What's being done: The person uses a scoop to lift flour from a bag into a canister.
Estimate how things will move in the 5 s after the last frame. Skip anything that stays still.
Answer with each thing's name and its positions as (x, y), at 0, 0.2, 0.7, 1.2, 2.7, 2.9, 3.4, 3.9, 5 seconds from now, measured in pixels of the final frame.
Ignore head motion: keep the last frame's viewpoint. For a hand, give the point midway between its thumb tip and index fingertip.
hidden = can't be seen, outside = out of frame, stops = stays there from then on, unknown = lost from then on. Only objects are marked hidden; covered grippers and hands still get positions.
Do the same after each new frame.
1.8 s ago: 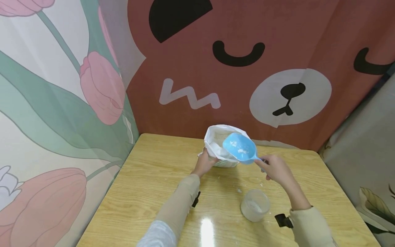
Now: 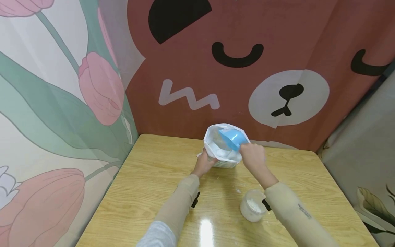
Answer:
blue plastic scoop: (235, 140) (234, 138) (233, 136) (232, 136) (226, 138) stops
right hand: (247, 153) (247, 151) (243, 147) (239, 147) (234, 149) (233, 150) (234, 149) (236, 150) (237, 148)

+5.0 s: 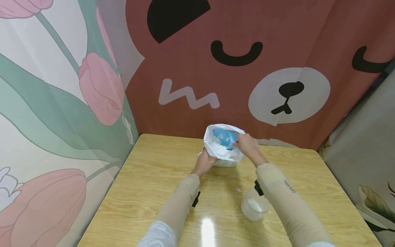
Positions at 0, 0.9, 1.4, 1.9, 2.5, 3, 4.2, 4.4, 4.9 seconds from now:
blue plastic scoop: (228, 139) (229, 138) (230, 138) (231, 139) (231, 139) (232, 139) (233, 142) (234, 144) (239, 149)
right hand: (237, 147) (238, 147) (240, 147) (241, 146) (244, 145) (246, 146) (247, 154) (250, 157) (255, 163)

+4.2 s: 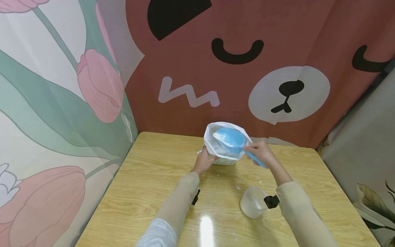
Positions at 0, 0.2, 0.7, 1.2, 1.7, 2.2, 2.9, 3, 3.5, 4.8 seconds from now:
blue plastic scoop: (233, 141) (234, 143) (239, 148) (245, 155) (252, 162) (263, 172) (276, 187) (276, 188) (277, 192) (275, 191)
right hand: (247, 152) (250, 155) (255, 161) (260, 168) (269, 175) (281, 184) (294, 198) (294, 199) (294, 204) (289, 201)

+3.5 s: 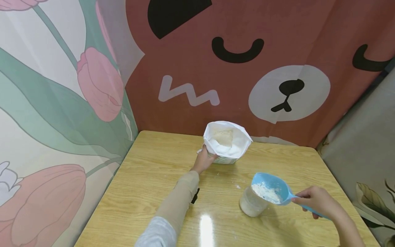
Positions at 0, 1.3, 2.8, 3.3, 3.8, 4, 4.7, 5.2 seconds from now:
blue plastic scoop: (277, 191) (275, 190) (274, 189) (275, 189) (273, 180) (271, 175) (254, 156) (243, 147)
right hand: (294, 203) (289, 200) (289, 202) (289, 200) (290, 192) (289, 188) (271, 171) (259, 159)

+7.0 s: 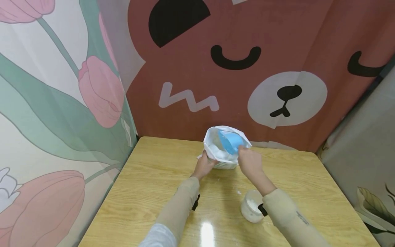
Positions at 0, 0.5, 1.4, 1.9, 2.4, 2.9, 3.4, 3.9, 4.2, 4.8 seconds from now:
blue plastic scoop: (233, 143) (232, 139) (228, 138) (227, 139) (224, 142) (225, 142) stops
right hand: (245, 156) (240, 150) (235, 148) stops

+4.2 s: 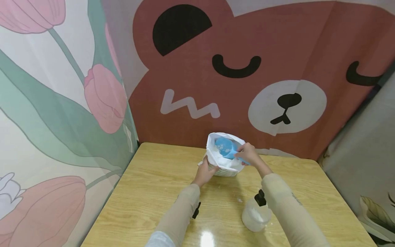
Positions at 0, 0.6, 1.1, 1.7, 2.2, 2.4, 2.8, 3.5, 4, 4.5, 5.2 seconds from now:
blue plastic scoop: (228, 149) (229, 149) (229, 149) (230, 149) (231, 150) (231, 150) (232, 150) (233, 151) (233, 151) (234, 154) (238, 159)
right hand: (236, 154) (238, 154) (239, 153) (240, 153) (241, 153) (241, 153) (242, 155) (245, 156) (246, 158) (248, 162) (254, 169)

